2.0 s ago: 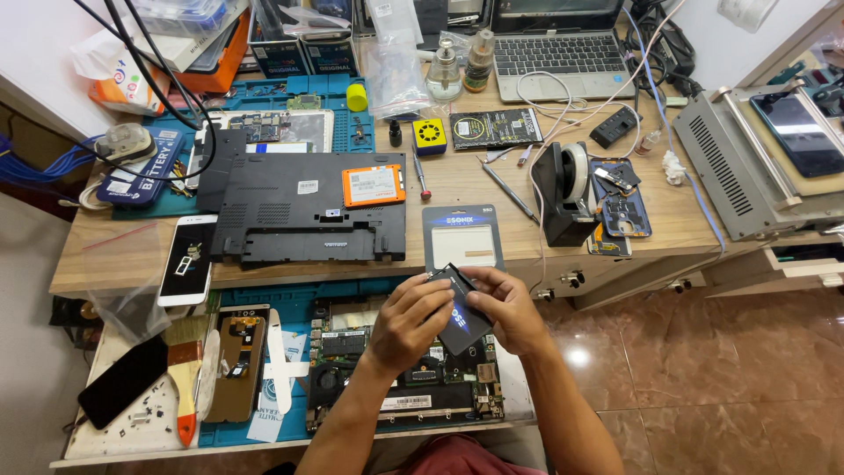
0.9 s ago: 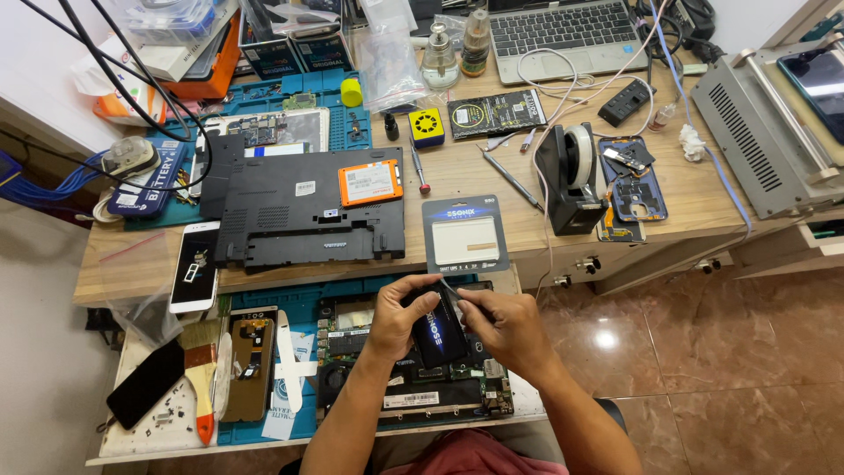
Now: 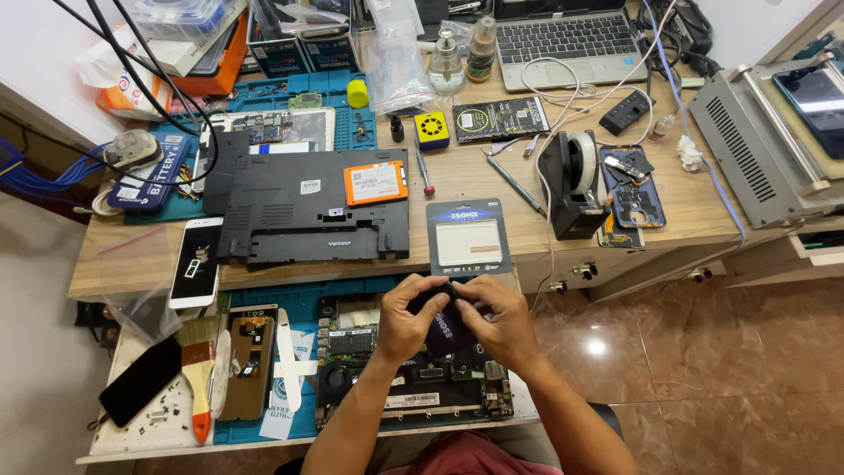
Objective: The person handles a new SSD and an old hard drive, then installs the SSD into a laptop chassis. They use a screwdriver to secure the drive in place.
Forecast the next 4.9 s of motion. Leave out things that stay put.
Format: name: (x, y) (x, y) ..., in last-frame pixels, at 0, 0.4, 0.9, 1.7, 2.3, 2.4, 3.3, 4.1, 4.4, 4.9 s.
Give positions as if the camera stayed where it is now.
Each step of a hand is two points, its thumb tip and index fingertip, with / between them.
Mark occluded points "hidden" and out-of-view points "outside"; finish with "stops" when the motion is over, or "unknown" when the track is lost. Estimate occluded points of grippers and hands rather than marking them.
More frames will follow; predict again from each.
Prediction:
black Esonix SSD: (444, 323) (443, 328) (445, 329) (443, 331) (448, 327) (449, 326) (461, 318) stops
right hand: (458, 299)/(451, 285) (461, 302)/(452, 292) (461, 306)/(455, 295) (456, 312)/(451, 296) (458, 305)/(453, 292) (456, 306)/(452, 295) (478, 297)/(478, 274) (476, 302)/(476, 286) stops

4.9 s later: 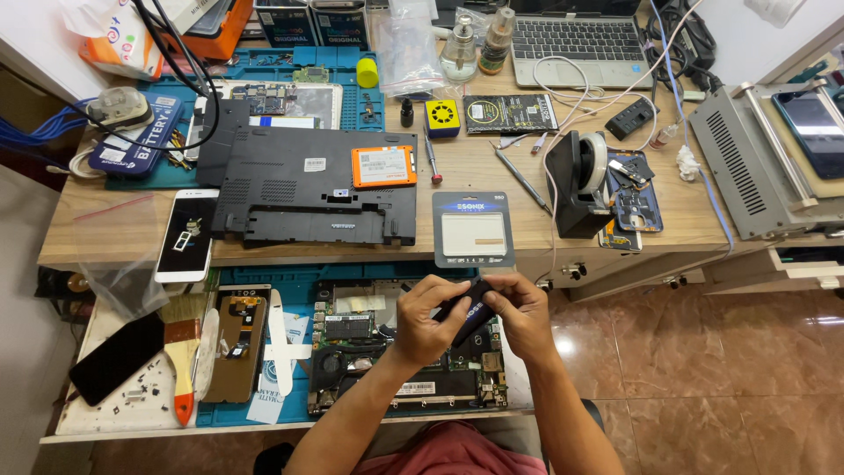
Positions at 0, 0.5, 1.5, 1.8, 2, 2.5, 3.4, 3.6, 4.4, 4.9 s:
black Esonix SSD: (468, 313) (469, 312) (466, 274) (461, 282) (463, 280) (475, 301) (484, 332) (488, 336) (469, 365) (448, 336)
left hand: (469, 296)/(472, 283) (466, 294)/(470, 279) (455, 279)/(447, 243) (456, 286)/(451, 250) (483, 323)/(453, 248) (469, 342)/(455, 245) (495, 373)/(430, 259) (495, 377)/(436, 268) (475, 408)/(475, 317) (471, 382)/(459, 301)
right hand: (485, 291)/(486, 276) (485, 291)/(486, 273) (492, 285)/(484, 271) (478, 296)/(472, 285) (476, 296)/(476, 290) (484, 325)/(522, 240) (489, 370)/(519, 284) (495, 373)/(525, 290) (496, 407)/(532, 305) (484, 309)/(497, 284)

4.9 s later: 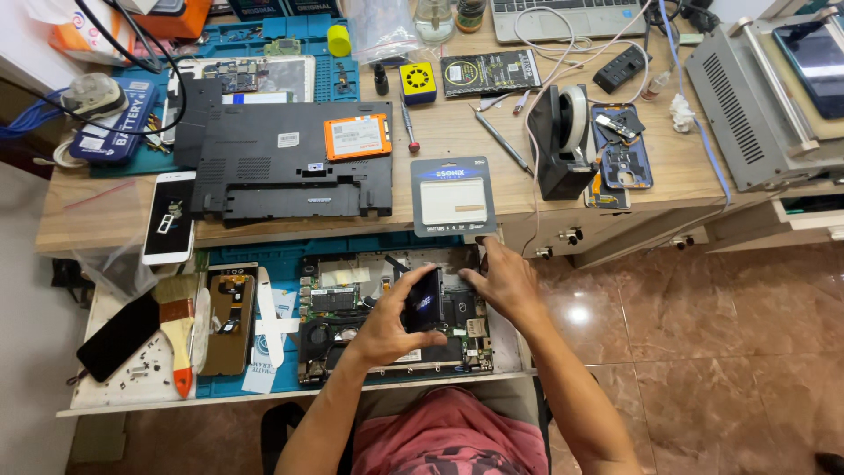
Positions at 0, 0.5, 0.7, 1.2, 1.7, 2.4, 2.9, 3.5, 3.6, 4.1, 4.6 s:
black Esonix SSD: (425, 302) (427, 296) (433, 293) (438, 289) (438, 288) (434, 273) (438, 268) stops
left hand: (448, 345)/(435, 267) (445, 333)/(432, 264) (452, 328)/(438, 258) (452, 326)/(442, 257) (453, 325)/(444, 257) (430, 293)/(432, 255) (429, 268)/(427, 242) stops
right hand: (467, 275)/(481, 250) (478, 277)/(477, 252) (481, 274)/(482, 253) (480, 277)/(476, 252) (493, 258)/(483, 250) (483, 272)/(483, 255) stops

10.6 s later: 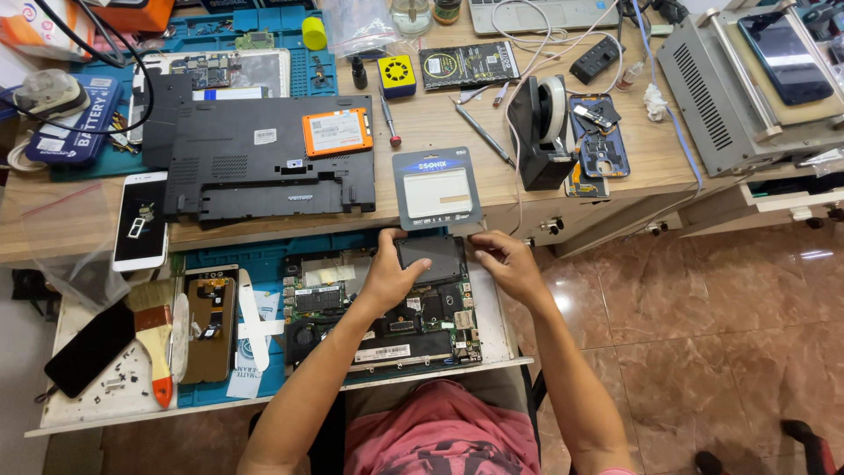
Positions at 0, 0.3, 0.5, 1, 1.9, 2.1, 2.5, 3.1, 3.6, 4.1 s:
left hand: (427, 257)/(404, 232) (432, 263)/(415, 234) (438, 287)/(418, 236) (428, 285)/(424, 240) (404, 297)/(400, 228) (401, 289)/(398, 231) (402, 285)/(397, 225) (403, 290)/(398, 226) (403, 291)/(399, 225) (404, 285)/(401, 245)
right hand: (478, 253)/(469, 238) (466, 264)/(457, 238) (471, 250)/(464, 232) (481, 247)/(474, 235) (438, 279)/(427, 246) (437, 280)/(428, 249) (439, 280)/(431, 251) (436, 280)/(426, 254) stops

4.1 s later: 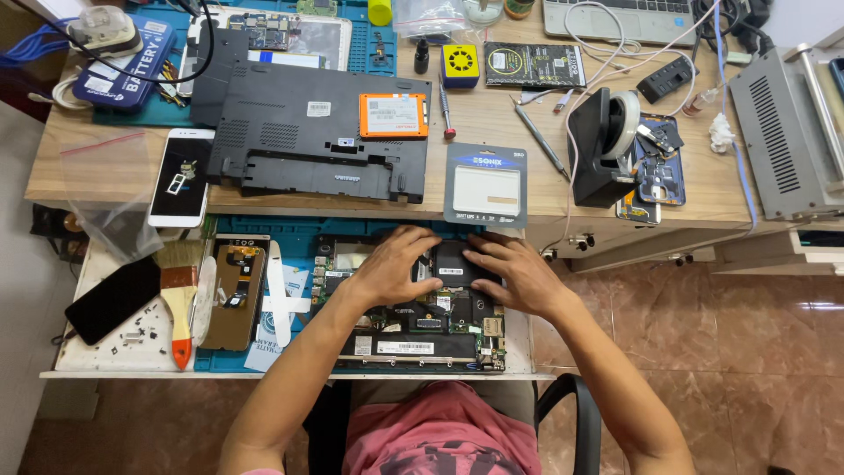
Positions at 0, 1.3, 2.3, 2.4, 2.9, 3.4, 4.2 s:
black Esonix SSD: (460, 264) (471, 263) (464, 268) (464, 270) (470, 279) (505, 288) (517, 298)
open laptop chassis with exposed motherboard: (409, 303) (409, 303) (404, 308) (403, 310) (407, 316) (426, 331) (447, 346)
left hand: (439, 284)/(440, 243) (452, 281)/(451, 242) (434, 245)/(420, 242) (433, 246)/(421, 241) (331, 261)/(311, 244) (290, 297)/(305, 270) (332, 334)/(331, 298)
right hand: (474, 282)/(464, 258) (513, 281)/(504, 271) (498, 272)/(513, 250) (493, 273)/(509, 250) (474, 284)/(495, 260) (514, 293)/(534, 243) (528, 302)/(535, 260)

